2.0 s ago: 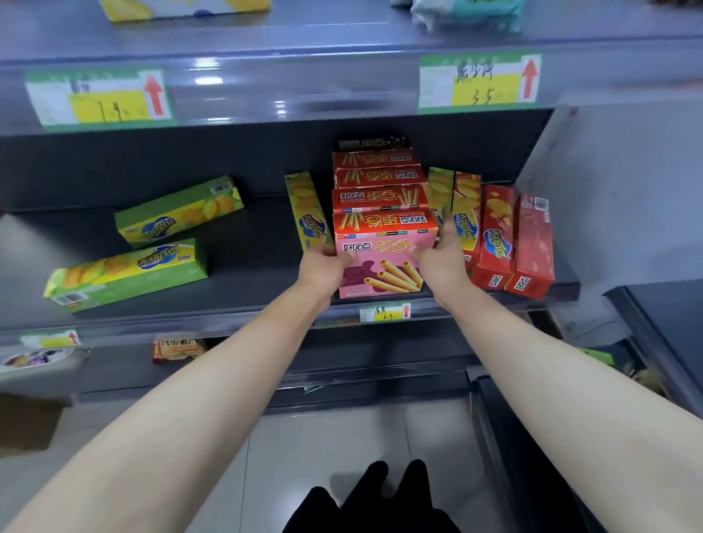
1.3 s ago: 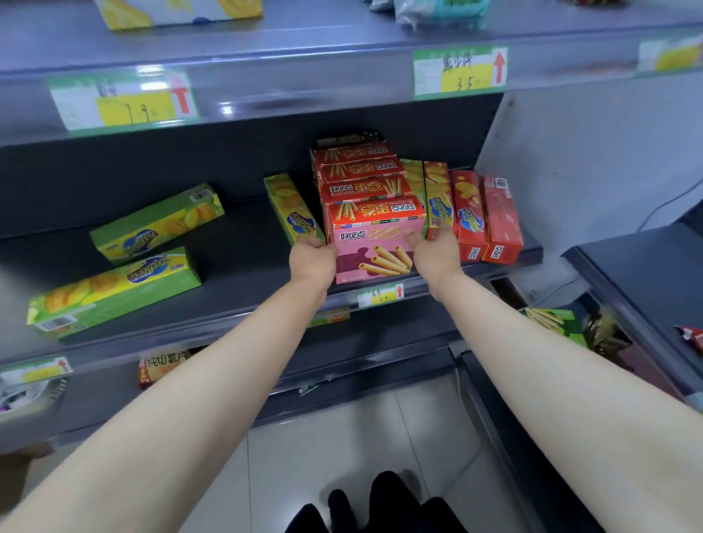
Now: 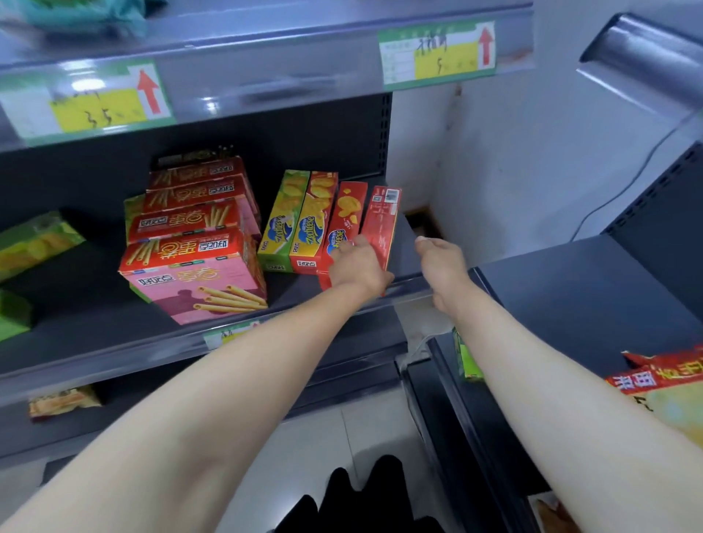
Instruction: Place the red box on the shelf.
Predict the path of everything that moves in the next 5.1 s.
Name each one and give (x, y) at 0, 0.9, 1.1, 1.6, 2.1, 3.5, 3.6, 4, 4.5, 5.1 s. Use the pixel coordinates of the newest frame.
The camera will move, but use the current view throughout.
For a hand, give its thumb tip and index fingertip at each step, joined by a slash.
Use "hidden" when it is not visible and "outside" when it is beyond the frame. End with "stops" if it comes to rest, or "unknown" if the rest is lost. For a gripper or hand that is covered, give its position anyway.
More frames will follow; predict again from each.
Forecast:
red Zecheese biscuit box: (379, 227) (362, 257) (314, 273) (56, 365) outside outside outside outside outside outside
left hand: (392, 274)/(358, 241) (300, 284)/(304, 279) (226, 326)/(237, 317) outside outside outside outside outside outside outside
right hand: (418, 237)/(411, 237) (388, 223)/(382, 234) (326, 239)/(336, 247) outside/(23, 315) outside outside outside outside outside outside

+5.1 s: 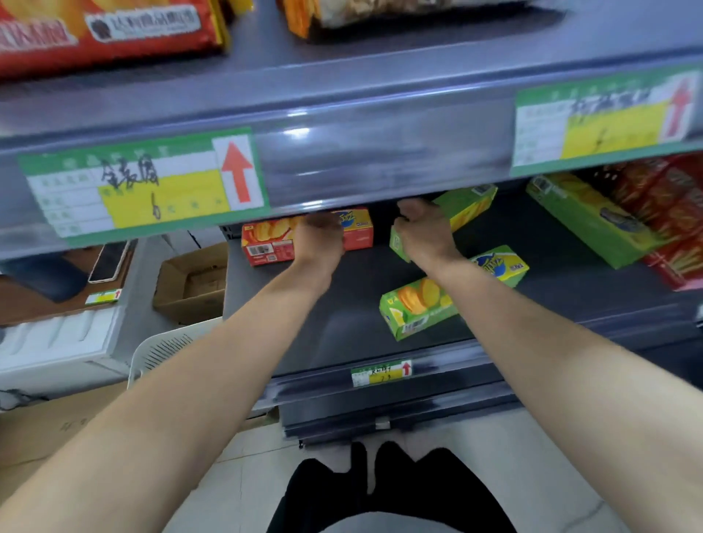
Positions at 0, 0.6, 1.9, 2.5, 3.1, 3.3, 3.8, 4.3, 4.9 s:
red Zecheese biscuit box: outside outside outside outside outside outside (658, 324) (416, 330) (316, 269)
left hand: (331, 228)/(343, 223) outside outside outside outside outside (682, 457)/outside (398, 434)/(365, 409) (256, 316)/(243, 292)
right hand: (401, 220)/(398, 204) outside outside outside outside outside outside/(694, 269) (487, 269)/(470, 271) (381, 235)/(384, 251)

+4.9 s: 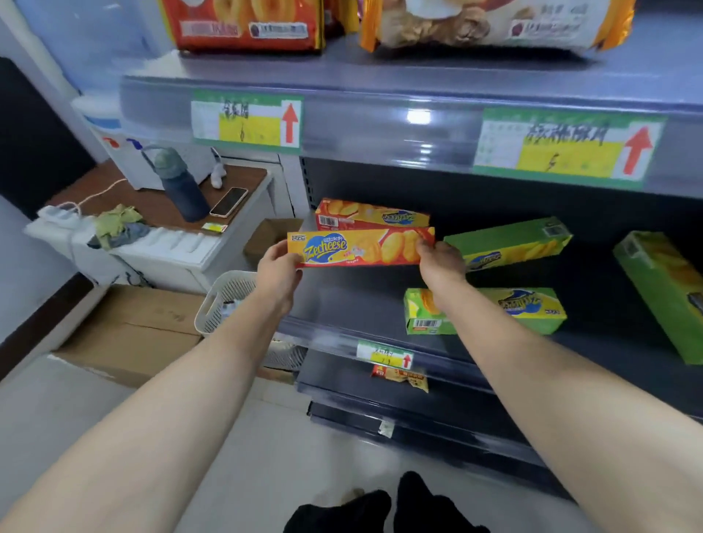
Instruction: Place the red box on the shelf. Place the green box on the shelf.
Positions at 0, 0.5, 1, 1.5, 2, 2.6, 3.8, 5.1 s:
left hand: (298, 261)/(297, 241) (317, 249)/(314, 238) (309, 240)/(303, 236) (451, 257)/(464, 250) (446, 307)/(462, 297) outside outside outside
right hand: (421, 234)/(423, 251) (408, 244)/(414, 263) (436, 245)/(427, 251) (560, 268)/(543, 269) (577, 299)/(560, 287) outside outside outside

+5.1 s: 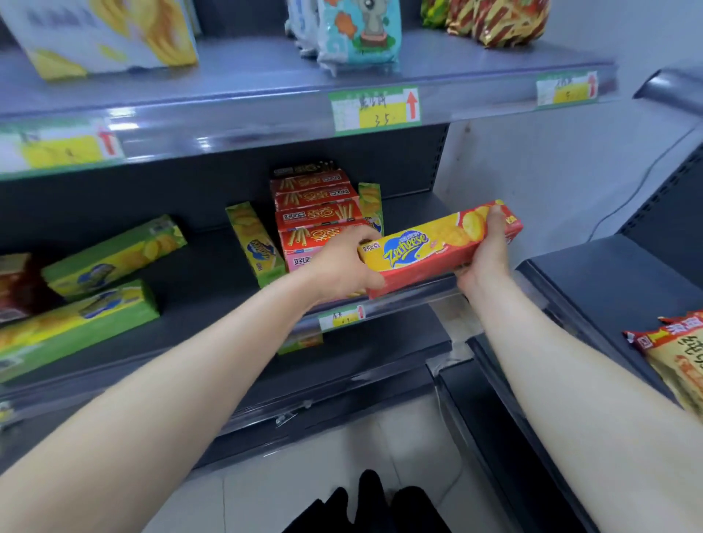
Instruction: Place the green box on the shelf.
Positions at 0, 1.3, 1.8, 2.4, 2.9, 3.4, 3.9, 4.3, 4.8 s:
red Zecheese biscuit box: (439, 248) outside outside outside stops
left hand: (383, 285)/(382, 239) outside outside outside outside (73, 300)/(95, 282) (306, 288)/(322, 284) (379, 262)/(380, 244) (404, 239)/(375, 223)
right hand: (488, 203)/(476, 222) (14, 283)/(51, 286) outside outside/(6, 310) outside (126, 288)/(131, 271) (373, 280)/(370, 261) (421, 258)/(419, 246) (441, 212)/(430, 221)

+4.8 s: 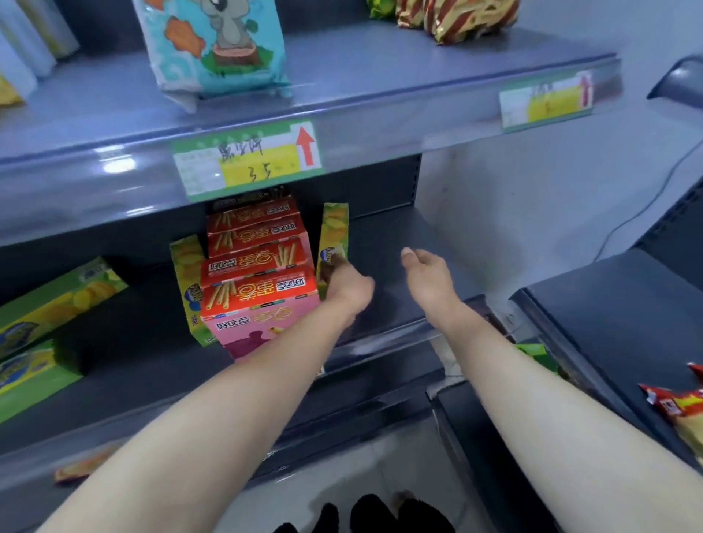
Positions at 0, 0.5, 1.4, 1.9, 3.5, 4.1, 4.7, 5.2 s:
green Zecheese biscuit box: (333, 240) (342, 239) (299, 295) outside outside outside stops
green Zecheese biscuit box: (37, 377) (37, 377) (37, 377) (37, 377) (37, 377) (37, 383) (52, 364) outside
left hand: (367, 280)/(334, 259) (351, 276)/(323, 272) (218, 389)/(172, 315) outside outside outside outside outside
right hand: (406, 249)/(395, 258) (411, 239)/(409, 254) (343, 254)/(375, 250) outside outside outside/(1, 356) (41, 330)/(88, 311) outside

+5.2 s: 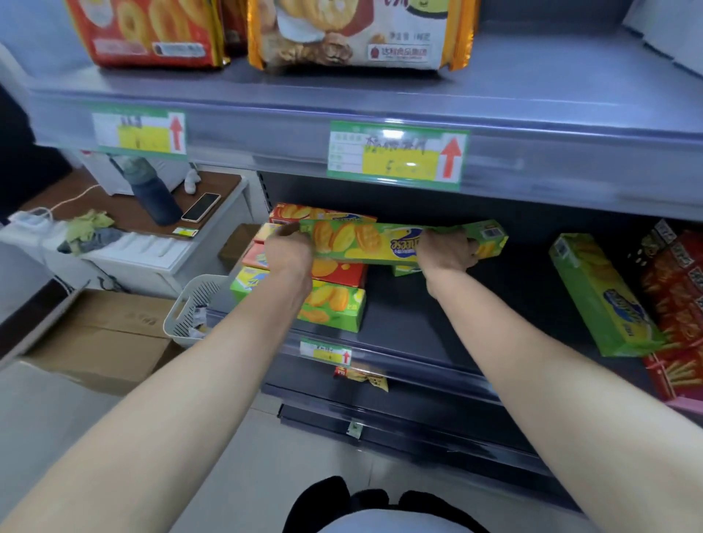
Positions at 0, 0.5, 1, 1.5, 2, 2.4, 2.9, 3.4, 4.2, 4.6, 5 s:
green Zecheese biscuit box: (368, 242) (306, 228) (315, 228) stops
green Zecheese biscuit box: (605, 293) (605, 293) (605, 293) (605, 293) (600, 278) (594, 292) (548, 276) (365, 267) (298, 251) stops
green Zecheese biscuit box: (478, 238) (478, 238) (478, 238) (478, 238) (478, 238) (478, 238) (478, 238) (478, 238) (478, 238) (478, 238) (445, 246)
left hand: (304, 237)/(300, 231) (242, 217)/(248, 202) (254, 217)/(258, 201) (478, 267)/(498, 261) (575, 311)/(586, 305) (566, 309)/(572, 302) (534, 282)/(532, 274) (323, 244)/(300, 237) (251, 260)/(231, 245) (329, 263)/(335, 251) (419, 268)/(414, 266)
right hand: (433, 232)/(453, 232) (357, 224)/(361, 229) (369, 230)/(367, 220) (544, 273)/(537, 270) (603, 323)/(643, 304) (592, 315)/(627, 307) (570, 314)/(597, 287) (412, 305)/(407, 256) (350, 273)/(362, 232) (414, 272)/(411, 256) (495, 261)/(492, 255)

